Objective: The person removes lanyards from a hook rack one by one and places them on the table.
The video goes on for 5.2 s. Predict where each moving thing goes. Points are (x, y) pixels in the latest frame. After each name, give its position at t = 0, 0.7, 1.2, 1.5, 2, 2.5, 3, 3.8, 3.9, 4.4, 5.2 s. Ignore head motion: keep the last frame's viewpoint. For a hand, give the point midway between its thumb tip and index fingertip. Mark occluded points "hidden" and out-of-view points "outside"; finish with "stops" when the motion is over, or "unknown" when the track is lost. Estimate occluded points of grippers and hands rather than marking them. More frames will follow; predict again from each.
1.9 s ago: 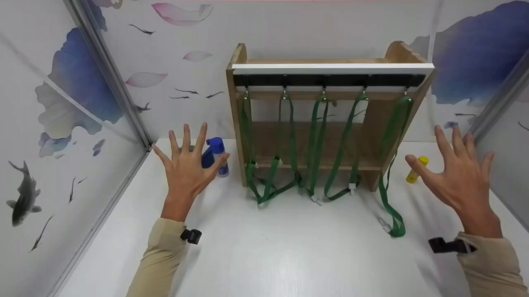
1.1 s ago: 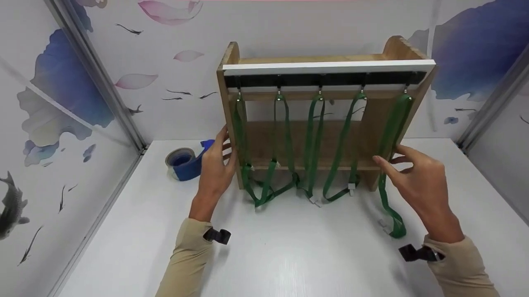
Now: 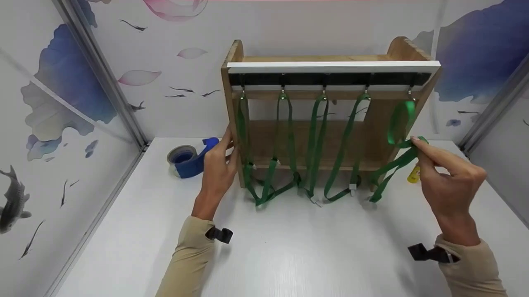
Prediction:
green lanyard: (403, 153) (395, 175) (391, 172) (383, 196) (387, 216) (383, 222) (377, 220) (401, 197) (401, 197) (406, 203) (406, 203)
right hand: (422, 143) (411, 144) (407, 146) (387, 170) (385, 194) (380, 201) (374, 216) (403, 188) (404, 185) (364, 157) (357, 150)

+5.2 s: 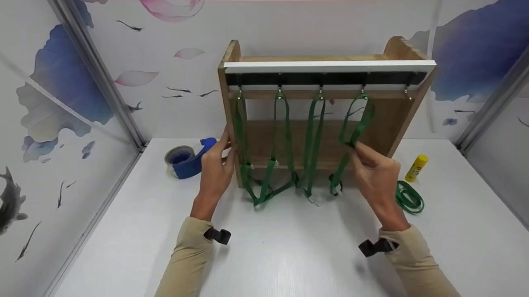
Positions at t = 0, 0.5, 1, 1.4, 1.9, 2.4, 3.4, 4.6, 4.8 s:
green lanyard: (350, 144) (360, 149) (354, 177) (364, 178) (362, 203) (358, 205) stops
right hand: (354, 149) (375, 140) (370, 144) (375, 155) (374, 163) (354, 192) (363, 186) (309, 153) (307, 151)

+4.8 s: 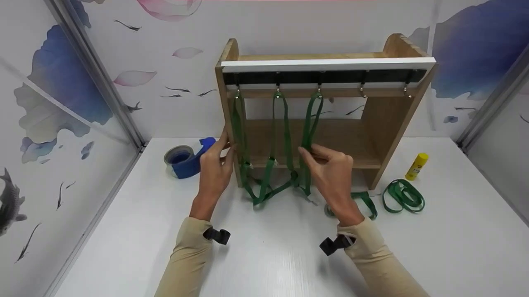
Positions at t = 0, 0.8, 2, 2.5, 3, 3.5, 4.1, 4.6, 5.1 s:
green lanyard: (308, 146) (309, 169) (310, 195) (314, 190) (301, 204) (294, 204) (295, 203) (300, 208) (300, 208)
right hand: (306, 150) (324, 139) (316, 168) (327, 160) (310, 193) (297, 219) (290, 227) (334, 174) (408, 136)

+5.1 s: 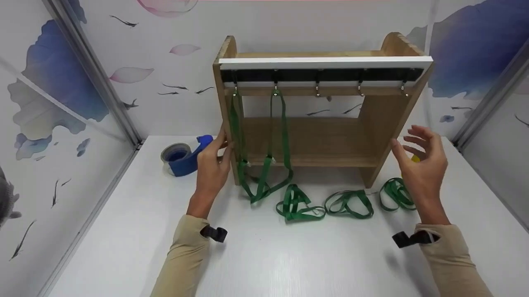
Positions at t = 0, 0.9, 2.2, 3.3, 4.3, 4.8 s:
green lanyard: (278, 149) (278, 149) (283, 150) (279, 165) (338, 212) (361, 221)
left hand: (234, 136) (243, 136) (288, 145) (282, 133) (344, 178) (371, 195)
right hand: (404, 135) (388, 143) stops

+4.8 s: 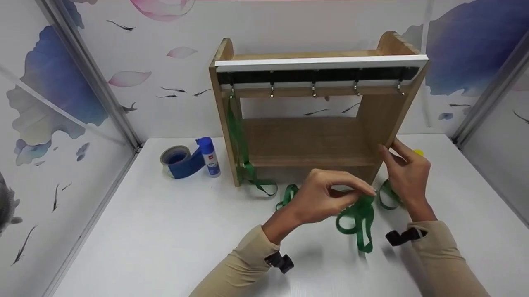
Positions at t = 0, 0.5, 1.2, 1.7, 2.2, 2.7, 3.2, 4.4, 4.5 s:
green lanyard: (360, 220) (331, 248) (337, 256) (336, 250) (338, 258) (348, 256) (344, 244) stops
left hand: (369, 195) (342, 228) (353, 228) (336, 218) (350, 248) (343, 253) (350, 237) (317, 180) (304, 166)

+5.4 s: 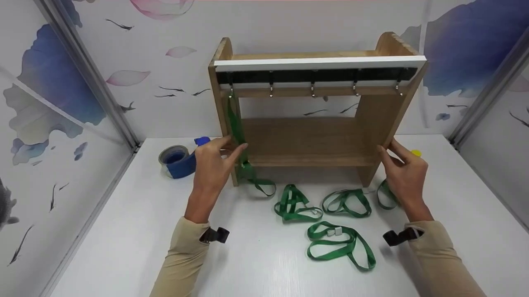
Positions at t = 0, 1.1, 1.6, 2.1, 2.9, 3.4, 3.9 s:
green lanyard: (240, 144) (236, 140) (240, 160) (241, 161) (245, 204) (249, 210) (254, 225)
left hand: (248, 145) (236, 136) (237, 133) (239, 138) (254, 174) (259, 186) (255, 226)

